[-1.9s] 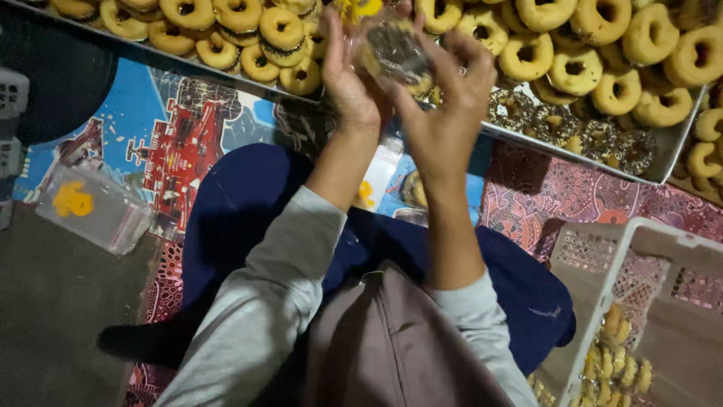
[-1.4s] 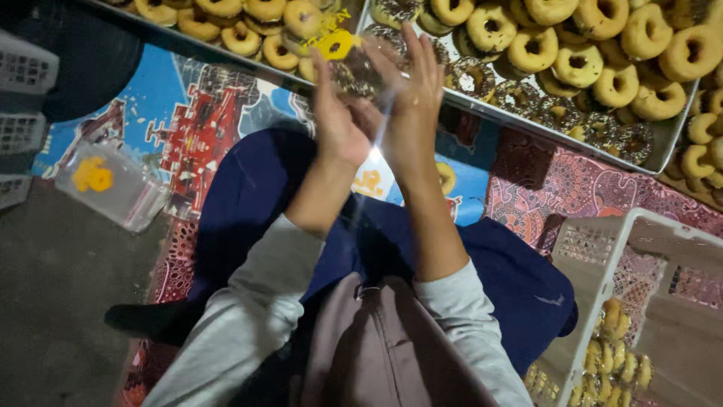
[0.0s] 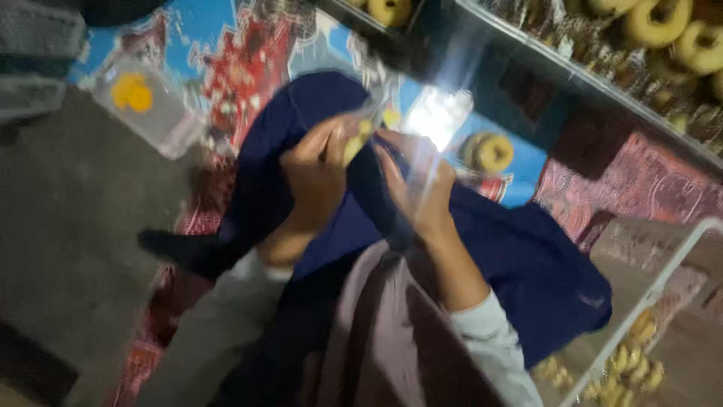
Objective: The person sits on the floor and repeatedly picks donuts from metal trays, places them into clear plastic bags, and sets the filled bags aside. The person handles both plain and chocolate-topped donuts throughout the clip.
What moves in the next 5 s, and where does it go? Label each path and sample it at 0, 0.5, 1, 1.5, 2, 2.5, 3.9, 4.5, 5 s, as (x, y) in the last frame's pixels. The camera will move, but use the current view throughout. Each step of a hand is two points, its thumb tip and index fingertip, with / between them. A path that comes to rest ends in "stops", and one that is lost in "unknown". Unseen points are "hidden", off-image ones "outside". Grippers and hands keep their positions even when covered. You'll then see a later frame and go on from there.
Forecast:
chocolate-topped donut: (355, 144) (368, 137) (366, 125) (376, 126) (379, 120) (355, 131) (565, 203) (666, 335) (667, 337)
clear plastic bag with yellow logo: (359, 131) (377, 124) (367, 119) (379, 121) (381, 106) (357, 125) (567, 202) (667, 333) (668, 335)
stack of bagged donuts: (488, 153) (488, 153) (488, 153) (488, 153) (488, 153) (488, 153) (549, 217) (651, 335) (643, 343)
left hand: (339, 128)/(345, 121) (362, 143)/(364, 129) (337, 116)/(343, 117) (357, 119)/(359, 111) (353, 100)/(358, 96) (316, 110)/(321, 120) (531, 195)/(530, 187) (430, 119)/(430, 116) (427, 122)/(429, 118)
right hand: (391, 144)/(391, 123) (382, 165)/(393, 132) (403, 116)/(393, 119) (403, 110)/(397, 133) (408, 86)/(396, 112) (388, 123)/(385, 139) (557, 226)/(583, 203) (672, 324)/(692, 316) (692, 335)/(699, 326)

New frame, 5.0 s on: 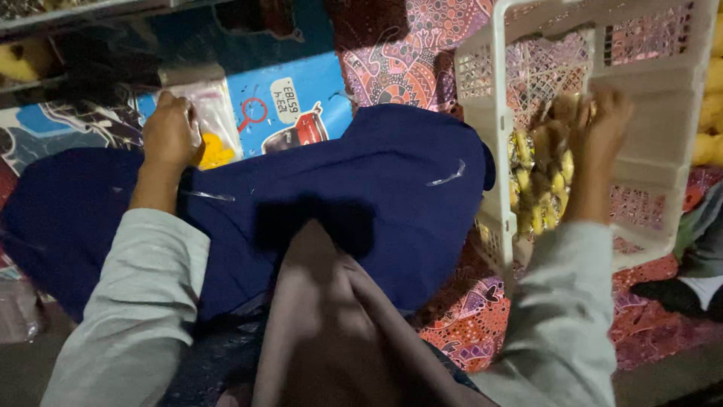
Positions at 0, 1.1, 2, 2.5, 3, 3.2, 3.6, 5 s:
clear plastic bag with yellow logo: (206, 119) (186, 82) outside outside (34, 178) (79, 268) (95, 284) (231, 114)
chocolate-topped donut: hidden hidden outside (31, 68) (74, 170) (98, 272) (117, 285) (233, 116)
left hand: (191, 118)/(188, 113) (188, 86)/(130, 34) outside outside (103, 237)/(35, 216) (50, 269)/(51, 258) (73, 272)/(75, 262) (192, 137)/(181, 132)
right hand: (584, 101)/(588, 86) (225, 108)/(209, 75) outside (64, 120)/(19, 45) (122, 191)/(78, 137) (55, 270)/(59, 249) (55, 287)/outside (242, 92)/(247, 76)

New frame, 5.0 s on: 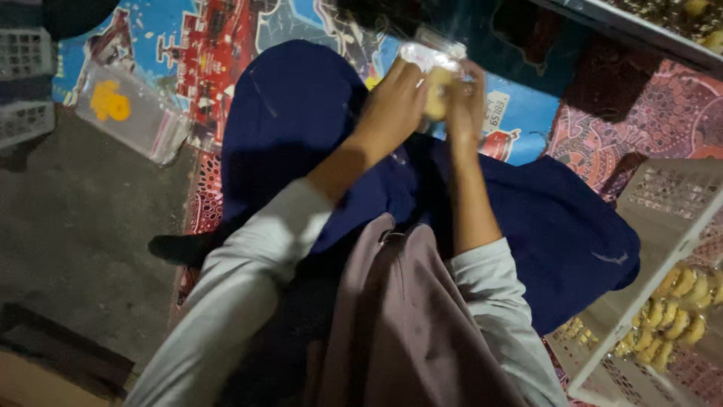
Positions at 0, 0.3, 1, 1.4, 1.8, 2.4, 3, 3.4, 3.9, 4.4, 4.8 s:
clear plastic bag with yellow logo: (438, 90) (474, 93) (473, 102) stops
chocolate-topped donut: (437, 93) (474, 95) (473, 100) stops
clear plastic bag with yellow logo: hidden (420, 79) (495, 1) outside outside outside outside (327, 114) (312, 149) (324, 129) (311, 120)
chocolate-topped donut: hidden hidden hidden outside outside outside (410, 18) (316, 135) (303, 171) (320, 140) (308, 131)
left hand: (416, 89)/(413, 81) (420, 76)/(424, 73) (483, 56)/(491, 13) outside outside outside (411, 113)/(406, 62) (307, 124)/(314, 110) (298, 129)/(305, 118) (270, 134)/(266, 111) (274, 121)/(283, 122)
right hand: (457, 79)/(463, 69) (478, 72)/(498, 60) (479, 58)/(509, 14) outside outside outside (415, 58)/outside (352, 129)/(357, 109) (306, 144)/(287, 115) (339, 153)/(341, 116) (341, 105)/(337, 104)

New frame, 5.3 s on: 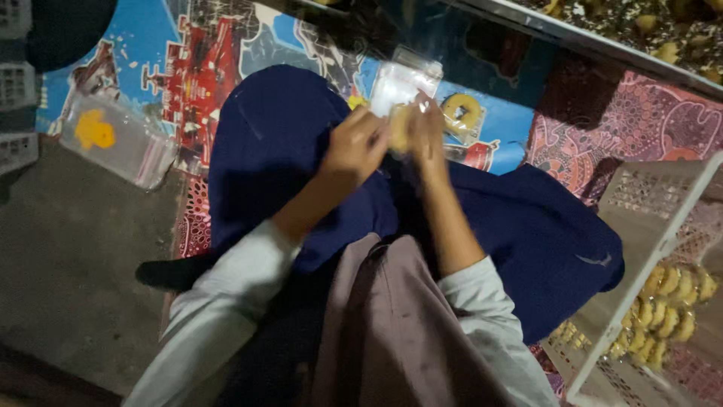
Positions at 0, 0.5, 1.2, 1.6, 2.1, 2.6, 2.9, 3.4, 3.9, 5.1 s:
clear plastic bag with yellow logo: (401, 127) hidden hidden (461, 115) (461, 115) (461, 115) (461, 115) (461, 115) (461, 115) (472, 113)
chocolate-topped donut: (400, 129) hidden hidden (464, 112) (464, 112) (464, 112) (464, 112) (464, 112) (464, 112) (474, 110)
clear plastic bag with yellow logo: (401, 88) (411, 94) (415, 24) outside outside (350, 44) (301, 138) (296, 162) (301, 160) (534, 129)
chocolate-topped donut: hidden hidden hidden outside (368, 7) (363, 61) (296, 154) (297, 179) (302, 173) (534, 132)
left hand: (380, 124)/(377, 122) (410, 103)/(423, 86) (405, 51)/(379, 0) outside outside (382, 155)/(370, 87) (282, 139)/(297, 132) (286, 154)/(297, 142) (264, 154)/(248, 132) (463, 112)/(466, 105)
right hand: (418, 103)/(419, 94) (449, 78)/(471, 72) (420, 88)/(419, 51) outside (378, 60)/outside (372, 97)/(393, 32) (324, 139)/(321, 125) (298, 162)/(267, 125) (317, 165)/(313, 139) (568, 133)/(562, 121)

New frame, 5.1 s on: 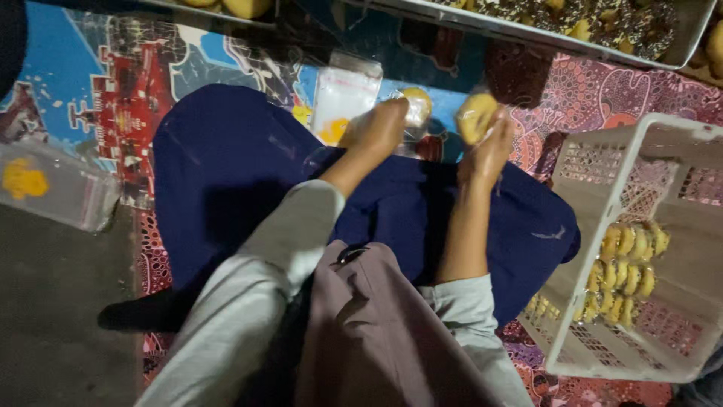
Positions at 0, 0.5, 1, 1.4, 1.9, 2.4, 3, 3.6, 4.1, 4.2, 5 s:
clear plastic bag with yellow logo: (412, 110) (407, 112) (694, 224) hidden hidden hidden hidden hidden hidden hidden hidden
chocolate-topped donut: (413, 106) (407, 112) (694, 224) hidden hidden hidden hidden hidden hidden hidden hidden
clear plastic bag with yellow logo: (477, 115) (409, 106) (696, 216) hidden hidden hidden hidden hidden hidden hidden hidden
chocolate-topped donut: (477, 118) (409, 107) (696, 217) hidden hidden hidden hidden hidden hidden hidden hidden
clear plastic bag with yellow logo: (343, 104) (343, 104) (343, 104) (327, 101) (360, 99) outside outside outside (225, 187) (219, 192) (219, 191)
chocolate-topped donut: hidden hidden hidden hidden hidden hidden outside outside (234, 198) (224, 208) (234, 199)
left hand: (405, 110)/(406, 103) (388, 102)/(385, 102) (268, 56)/(256, 25) (308, 103)/(320, 83) (362, 96)/(356, 49) (403, 17)/outside outside (374, 12)/outside (207, 158)/(227, 153) (202, 162)/(222, 154) (198, 181)/(199, 164)
right hand: (508, 114)/(502, 103) (429, 100)/(433, 105) (699, 214)/(700, 200) (610, 200)/(634, 178) (376, 91)/(378, 84) (418, 57)/(430, 17) outside (380, 23)/outside (242, 174)/(256, 170) (223, 192)/(242, 190) (260, 185)/(253, 174)

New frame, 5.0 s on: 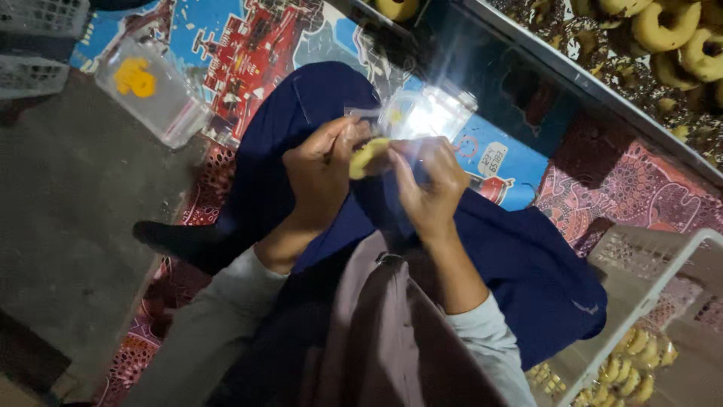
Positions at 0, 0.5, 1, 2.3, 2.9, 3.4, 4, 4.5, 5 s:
clear plastic bag with yellow logo: (367, 145) (366, 142) (365, 130) (463, 125) (510, 147) (510, 147) (510, 147) (510, 147) hidden
chocolate-topped donut: (368, 158) (360, 156) (362, 143) (462, 128) (507, 147) (507, 147) (507, 147) (507, 147) hidden
clear plastic bag with yellow logo: (435, 118) (435, 118) (435, 118) (435, 118) (495, 107) (645, 45) outside outside (447, 110)
chocolate-topped donut: hidden hidden hidden hidden hidden hidden outside (650, 7) (471, 115)
left hand: (352, 129)/(357, 115) (343, 125)/(350, 116) (336, 119)/(347, 117) (434, 121)/(439, 111) (496, 111)/(509, 83) (578, 99)/(594, 75) outside outside (435, 121)/(443, 108)
right hand: (392, 157)/(397, 144) (421, 115)/(423, 91) (387, 130)/(378, 118) (478, 125)/(477, 118) (494, 104)/(495, 101) (581, 107)/(623, 71) (713, 1)/outside (562, 47)/outside (449, 131)/(450, 110)

